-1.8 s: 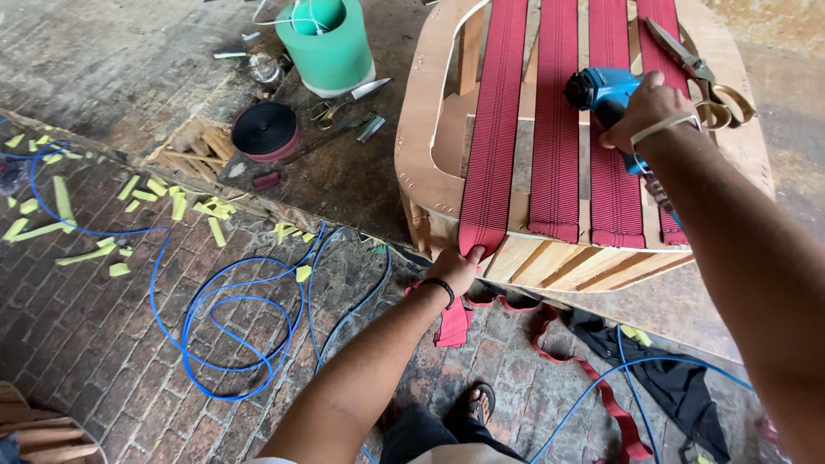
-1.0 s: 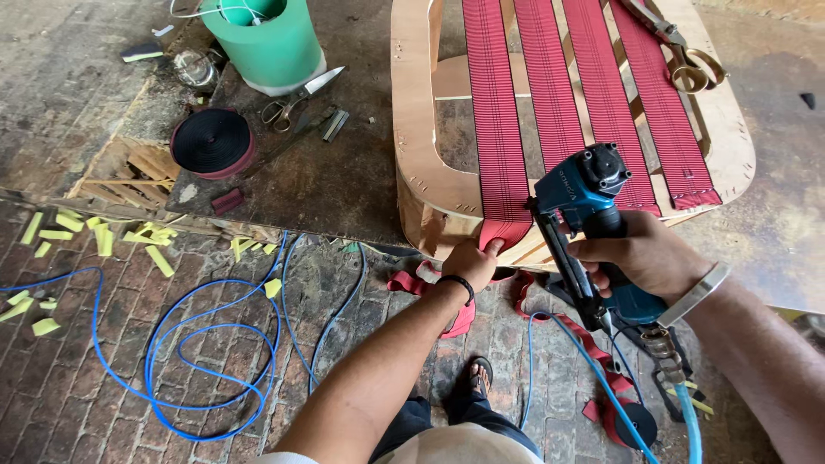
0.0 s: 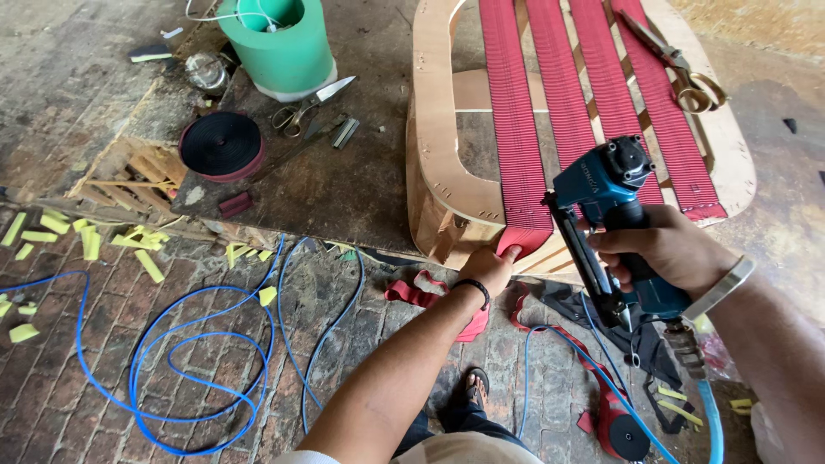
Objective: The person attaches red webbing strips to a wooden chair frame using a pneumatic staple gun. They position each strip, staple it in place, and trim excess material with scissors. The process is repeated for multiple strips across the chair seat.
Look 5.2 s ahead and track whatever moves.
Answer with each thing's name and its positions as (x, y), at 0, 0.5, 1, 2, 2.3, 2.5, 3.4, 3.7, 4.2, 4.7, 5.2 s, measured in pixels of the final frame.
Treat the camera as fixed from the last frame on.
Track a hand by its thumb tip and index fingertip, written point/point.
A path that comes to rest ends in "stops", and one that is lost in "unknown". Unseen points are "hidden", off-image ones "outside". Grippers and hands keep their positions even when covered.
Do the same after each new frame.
blue pneumatic staple gun: (616, 219) (678, 204) (762, 143) (762, 143) (762, 143) (762, 143) (762, 143) (762, 143) (734, 111) (714, 187) (652, 207)
large brass-handled scissors: (675, 64) (675, 64) (668, 61) (658, 229) (643, 240) (619, 226) (587, 227) (609, 85) (666, 66) stops
long red webbing strip: (522, 238) (517, 240) (497, 260) (531, 253) (536, 253) (535, 258) (528, 272) (508, 266) (492, 245) (515, 250) (509, 252)
left hand: (519, 248)/(500, 267) (515, 248)/(508, 252) (500, 257)/(512, 269) (529, 244)/(526, 242) (531, 244)/(531, 244) (532, 248)/(532, 248) (528, 268)/(525, 275) (503, 257)/(503, 252) (484, 186)/(478, 186) (544, 214)/(527, 213) (533, 210)/(514, 207)
right hand: (594, 245)/(601, 250) (653, 222)/(654, 210) (677, 122)/(679, 105) (723, 225)/(720, 245) (693, 228)/(707, 251) (668, 210)/(687, 236) (623, 246)/(629, 242) (632, 116)/(635, 121) (652, 158)/(665, 120) (659, 255)/(665, 237) (603, 260)/(626, 278)

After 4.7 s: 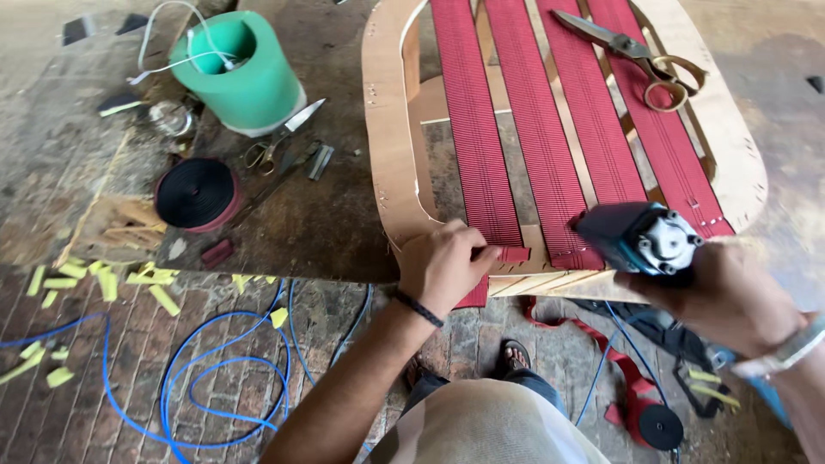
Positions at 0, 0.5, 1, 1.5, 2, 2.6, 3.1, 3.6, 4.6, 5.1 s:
blue pneumatic staple gun: (651, 251) (569, 293) (509, 284) (554, 303) (762, 342) (761, 340) (740, 348) (752, 320) (750, 341) outside
long red webbing strip: (472, 294) (465, 297) (415, 325) (433, 343) (536, 314) (524, 313) (541, 289) (529, 290) (498, 294) (578, 326)
left hand: (499, 253)/(482, 251) (487, 250)/(466, 249) (434, 276)/(423, 272) (455, 292)/(444, 288) (569, 289)/(555, 259) (564, 280)/(558, 263) (541, 235)/(527, 227) (556, 244)/(541, 239) (506, 242)/(500, 240) (622, 289)/(614, 265)
right hand: (629, 287)/(639, 261) (563, 304)/(588, 321) (528, 286)/(554, 292) (542, 288)/(572, 294) (669, 332)/(693, 336) (657, 326)/(690, 333) (644, 332)/(671, 346) (639, 281)/(660, 289) (627, 288)/(651, 296) (725, 318)/(742, 322)

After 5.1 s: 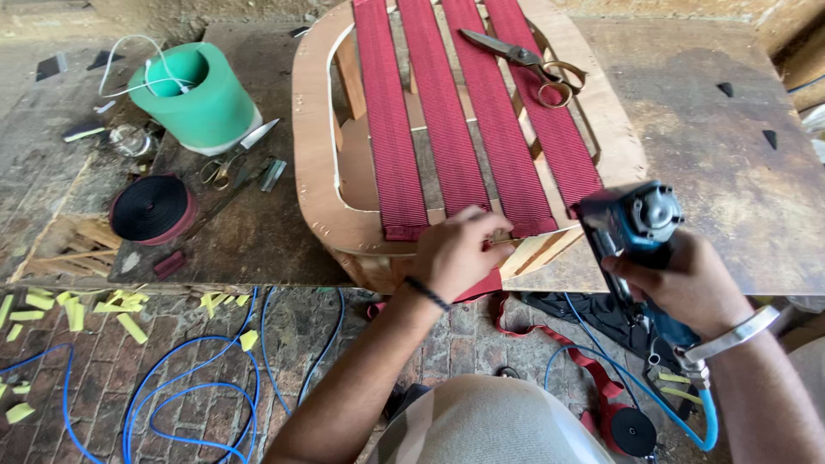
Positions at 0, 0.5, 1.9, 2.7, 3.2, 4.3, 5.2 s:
blue pneumatic staple gun: (638, 251) (633, 277) (644, 243) (683, 261) (684, 245) (645, 200) (639, 268)
long red webbing strip: (480, 285) (496, 268) (495, 256) (541, 270) (554, 257) (501, 256) (501, 261)
left hand: (514, 248)/(507, 228) (528, 222)/(518, 220) (521, 203)/(512, 198) (591, 223)/(573, 214) (578, 201)/(567, 201) (518, 204)/(507, 203) (520, 212)/(511, 212)
right hand: (606, 271)/(623, 275) (601, 290)/(621, 302) (613, 250)/(623, 251) (654, 269)/(671, 283) (652, 257)/(672, 271) (620, 222)/(631, 224) (614, 272)/(622, 258)

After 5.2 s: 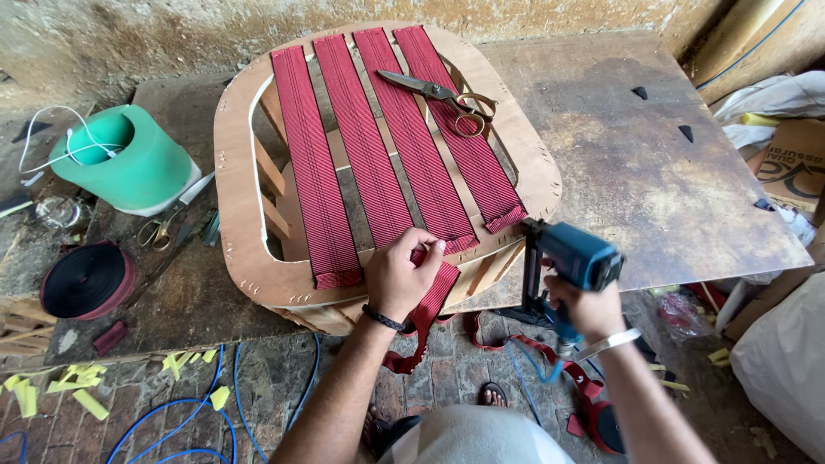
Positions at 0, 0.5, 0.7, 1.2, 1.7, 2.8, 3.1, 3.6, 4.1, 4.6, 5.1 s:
blue pneumatic staple gun: (567, 273) (598, 325) (595, 311) (578, 224) (584, 230) stops
wooden chair frame with red straps: (387, 165) (387, 165) (387, 165) (387, 165) (387, 165) (382, 159) (366, 168) (350, 154) (373, 149) (380, 146) (367, 152)
long red webbing strip: (432, 291) (435, 279) (432, 269) (429, 283) (433, 283) (426, 282) (333, 273) (370, 304) (425, 287) (248, 256) (266, 281)
left hand: (441, 240)/(434, 241) (432, 227)/(424, 229) (425, 220)/(418, 222) (416, 221)/(413, 231) (421, 224)/(419, 231) (412, 225)/(407, 240) (312, 211)/(310, 221) (373, 239)/(375, 248) (403, 228)/(402, 241) (229, 202)/(232, 210) (247, 208)/(249, 216)
right hand: (546, 281)/(551, 266) (574, 325)/(585, 338) (580, 313)/(586, 307) (565, 246)/(563, 216) (552, 120)/(548, 119) (475, 181)/(467, 159) (421, 214)/(422, 192) (453, 163)/(451, 152) (450, 149)/(454, 150) (387, 223)/(405, 224) (364, 232)/(376, 227)

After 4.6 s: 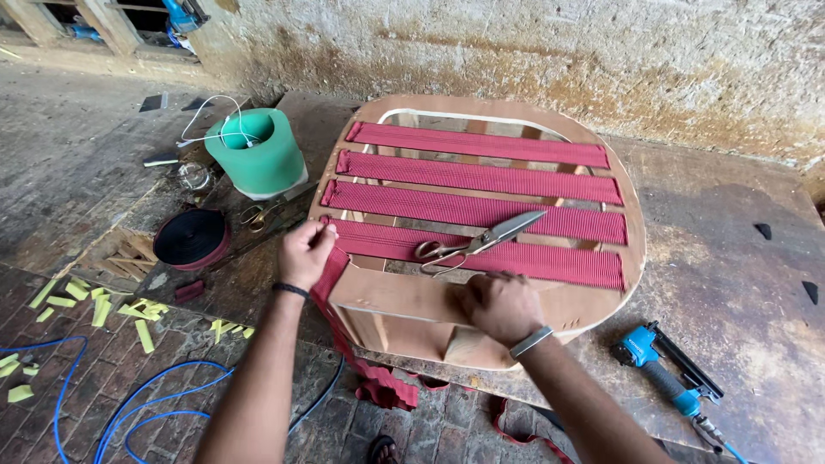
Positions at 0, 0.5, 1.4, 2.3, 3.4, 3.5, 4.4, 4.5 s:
large brass-handled scissors: (480, 244) (480, 244) (485, 252) (642, 303) (647, 287) stops
wooden chair frame with red straps: (477, 217) (462, 220) (457, 215) stops
long red webbing strip: (329, 277) (336, 307) (362, 316) (529, 319) (533, 259) (543, 275) (559, 297) (555, 309)
left hand: (332, 226)/(331, 233) (345, 238)/(343, 244) (394, 264)/(383, 256) (546, 269)/(536, 263) (543, 183)/(533, 182) (553, 211)/(544, 203) (564, 253)/(547, 248) (562, 252)/(545, 249)
right hand: (460, 292)/(476, 298) (435, 294)/(448, 292) (430, 250)/(447, 252) (637, 301)/(651, 293) (539, 263)/(558, 228) (550, 258)/(558, 231) (564, 282)/(559, 274) (561, 282)/(559, 276)

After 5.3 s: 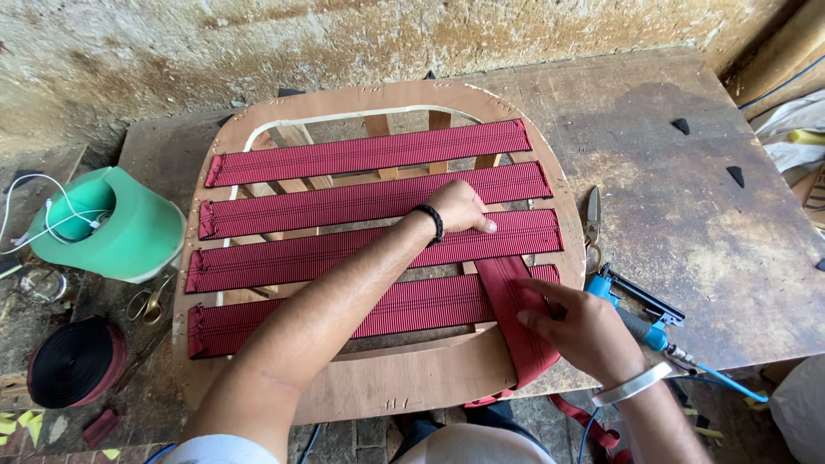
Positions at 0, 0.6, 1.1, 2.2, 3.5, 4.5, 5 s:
long red webbing strip: (516, 309) (510, 276) (522, 301) (523, 289) (280, 291) (292, 214) (280, 210)
left hand: (493, 232)/(481, 226) (470, 139)/(469, 130) (463, 128)/(453, 133) (459, 125)/(448, 127) (289, 101)/(281, 98) (262, 94)/(244, 84) (250, 99)/(251, 94)
right hand: (518, 315)/(516, 277) (452, 204)/(469, 162) (435, 182)/(467, 152) (433, 186)/(453, 151) (247, 424)/(259, 376) (266, 148)/(275, 130) (268, 112)/(265, 95)

